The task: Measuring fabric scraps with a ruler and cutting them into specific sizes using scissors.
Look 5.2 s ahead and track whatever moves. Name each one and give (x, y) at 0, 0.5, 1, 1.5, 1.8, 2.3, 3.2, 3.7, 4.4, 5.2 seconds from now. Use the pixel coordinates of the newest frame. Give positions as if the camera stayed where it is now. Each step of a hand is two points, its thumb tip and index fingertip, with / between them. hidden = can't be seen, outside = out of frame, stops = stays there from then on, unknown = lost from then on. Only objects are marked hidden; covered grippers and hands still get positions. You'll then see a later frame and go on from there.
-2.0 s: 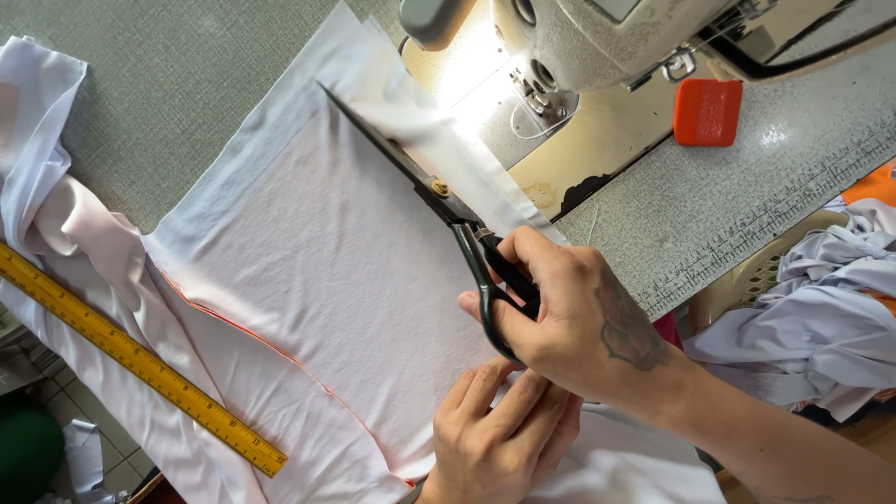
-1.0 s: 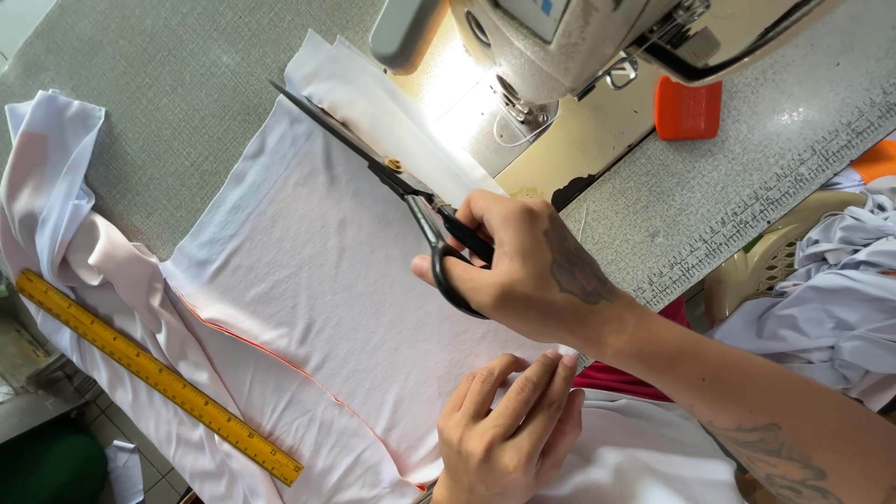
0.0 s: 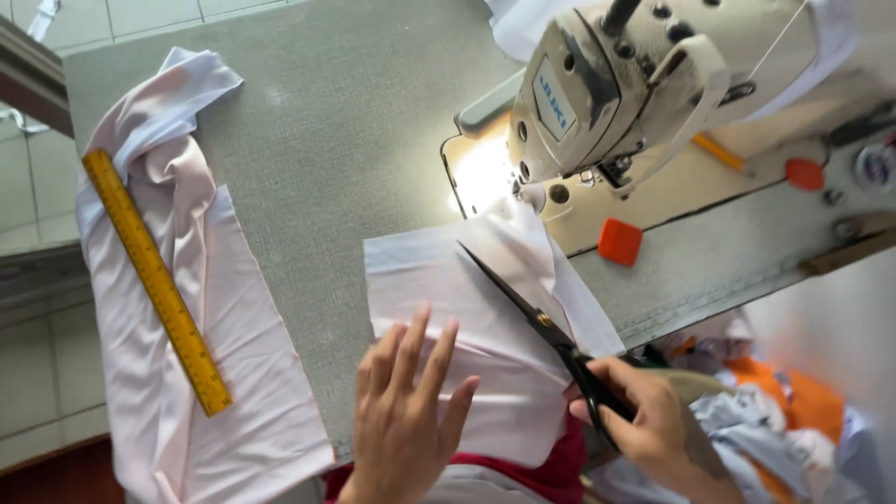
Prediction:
black tailor scissors: (546, 326) (598, 313) (644, 331) (642, 364) (641, 384) (595, 399) (607, 387) (596, 357) (597, 238) (602, 241)
small white and orange fabric piece: (469, 336) (390, 290) (374, 277) (371, 307) (365, 318) (365, 309) (383, 315) (378, 316) (370, 310) (382, 293)
left hand: (478, 381)/(458, 329) (462, 343)/(424, 272) (400, 388)/(391, 327) (447, 390)/(436, 380) (476, 325)/(476, 344) (394, 325)/(393, 328) (332, 302)/(304, 323) (322, 311)/(302, 336) (312, 315)/(296, 335) (448, 355)/(442, 359)
right hand: (577, 403)/(582, 381) (619, 391)/(613, 389) (657, 411)/(660, 408) unknown

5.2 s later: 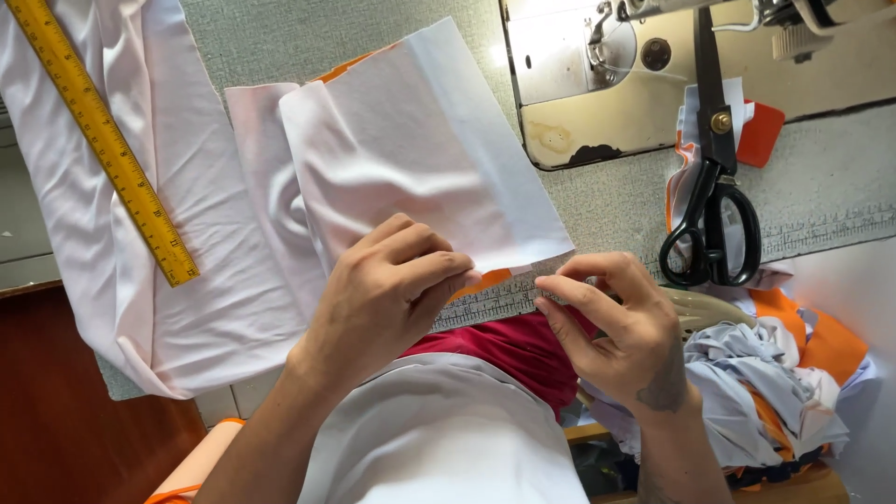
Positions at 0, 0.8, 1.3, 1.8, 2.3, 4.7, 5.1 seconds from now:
black tailor scissors: (717, 140) (717, 140) (717, 140) (717, 140) (717, 140) hidden (552, 390)
small white and orange fabric piece: (399, 175) (394, 184) (385, 201) (374, 202) (381, 205) (363, 190) (372, 182)
left hand: (476, 270)/(467, 273) (479, 244)/(465, 212) (485, 271)/(486, 163) (482, 274)/(482, 161) (483, 274)/(476, 154) (451, 288)/(464, 299) (453, 293)/(473, 291)
right hand: (543, 297)/(541, 280) (541, 299)/(531, 276) (538, 309)/(530, 285) (493, 271)/(512, 269) (531, 264)/(540, 268) unknown

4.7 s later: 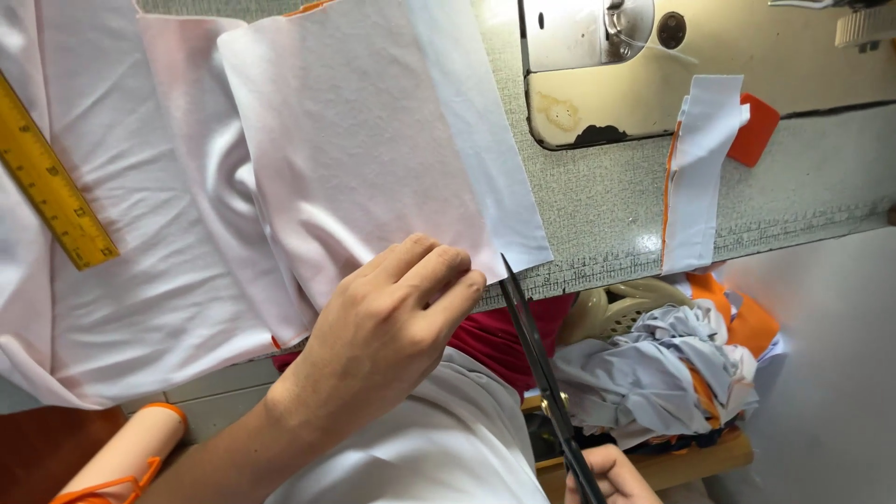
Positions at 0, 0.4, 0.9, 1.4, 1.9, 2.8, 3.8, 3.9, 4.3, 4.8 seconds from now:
black tailor scissors: hidden (533, 377) (521, 346) (508, 323) (502, 309) (471, 228) (473, 164) (471, 160) (611, 242) (779, 164)
small white and orange fabric piece: (350, 154) (356, 147) (364, 154) (364, 151) (360, 161) (351, 156) (355, 160) (353, 160) (354, 177) (367, 217)
left hand: (453, 277)/(467, 289) (455, 283)/(477, 281) (467, 282)/(485, 278) (477, 288)/(490, 277) (472, 291)/(488, 281) (477, 282)/(480, 278) (478, 282)/(478, 283) (479, 284)/(467, 290) (484, 310)/(502, 293) (488, 336)/(492, 358)

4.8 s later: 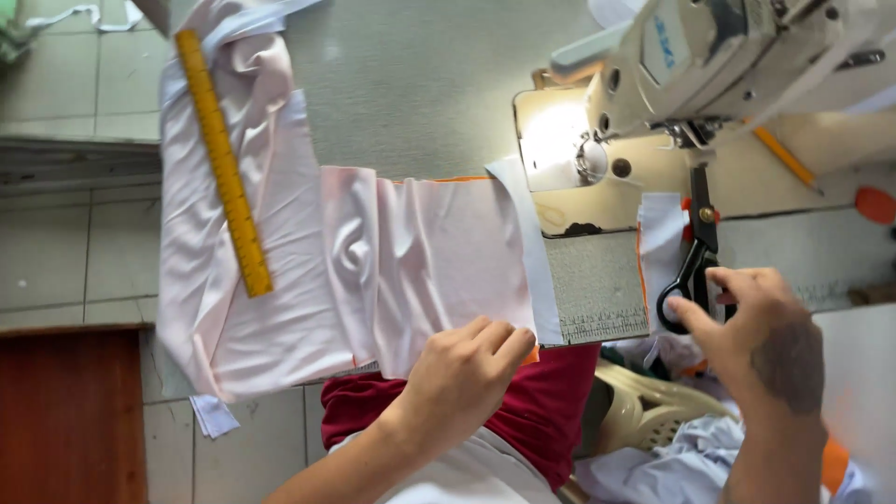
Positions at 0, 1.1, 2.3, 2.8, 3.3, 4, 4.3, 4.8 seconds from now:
yellow ruler: (224, 164) (224, 164) (397, 105) (466, 132) (574, 172) (727, 230) stops
small white and orange fabric piece: (427, 266) hidden (510, 402) stops
large pale pinkish-white fabric piece: (245, 217) (245, 217) (373, 179) (373, 170) (367, 172) (274, 193) (305, 221) (348, 210)
left hand: (509, 342)/(512, 356) (213, 361)/(202, 345) (450, 58)/(427, 17) outside outside outside (201, 212)/(214, 177) (309, 232)/(307, 184)

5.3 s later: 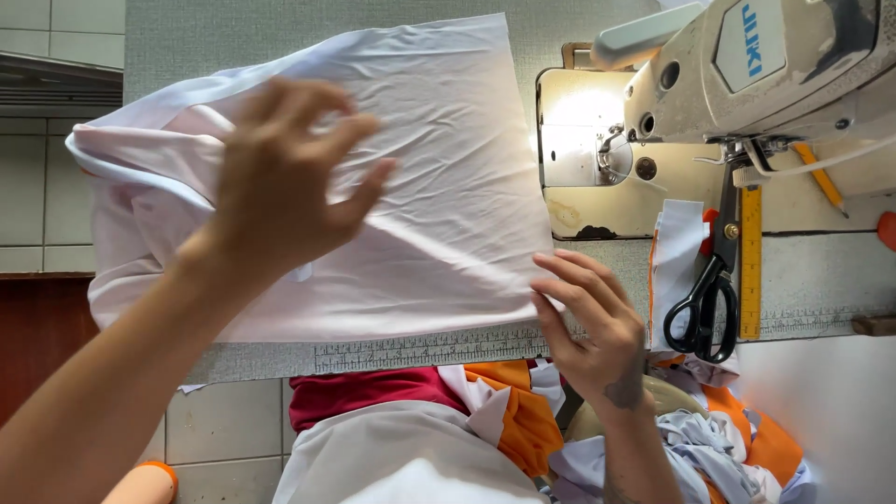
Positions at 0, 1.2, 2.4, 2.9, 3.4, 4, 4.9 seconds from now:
left hand: (385, 170)/(373, 125) (468, 38)/(430, 24) (481, 161)/(474, 82) unknown
right hand: (532, 297)/(531, 283) (543, 292)/(556, 301) (546, 302)/(548, 284) (482, 320)/(484, 293) (361, 373)/(341, 319) (472, 380)/(470, 302) (780, 246)/(801, 236)

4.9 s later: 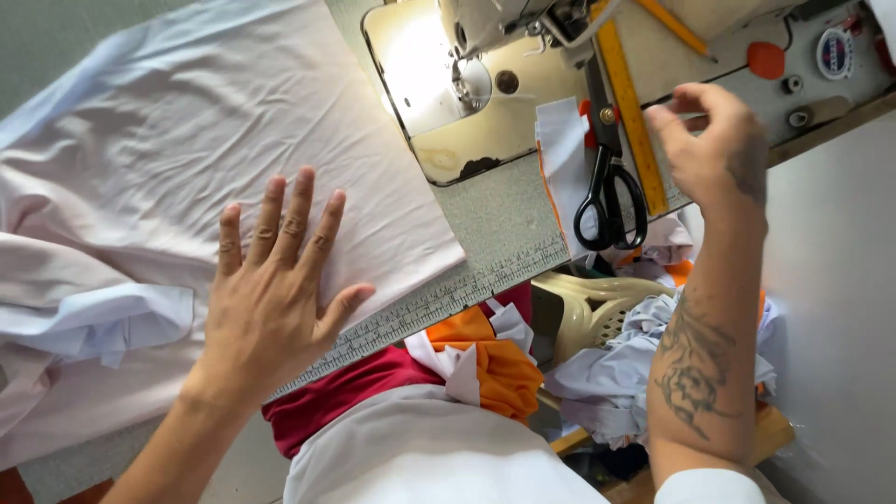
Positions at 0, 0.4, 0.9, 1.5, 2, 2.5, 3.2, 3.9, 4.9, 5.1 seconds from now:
yellow ruler: (627, 106) (657, 94) (724, 337) outside (129, 418) (178, 359) (232, 347) (218, 355) (166, 363) (161, 369)
yellow pencil: (676, 27) (676, 27) (676, 27) (676, 27) (734, 71) (673, 165) (512, 412) (457, 386) (368, 389) (305, 392)
large pale pinkish-white fabric piece: (210, 217) (202, 237) stops
left hand: (368, 292)/(336, 193) (368, 414)/(384, 316) (493, 399)/(506, 400) outside/(24, 484) (136, 442)/(144, 352) (178, 370)/(203, 325) (213, 358)/(234, 326) (175, 390)/(168, 362) (180, 384)/(177, 375) (194, 380)/(185, 362)
right hand: (654, 114)/(671, 97) (668, 108)/(673, 113) (771, 359)/(754, 341) (712, 80)/(737, 29) (771, 115)/(771, 111) unknown

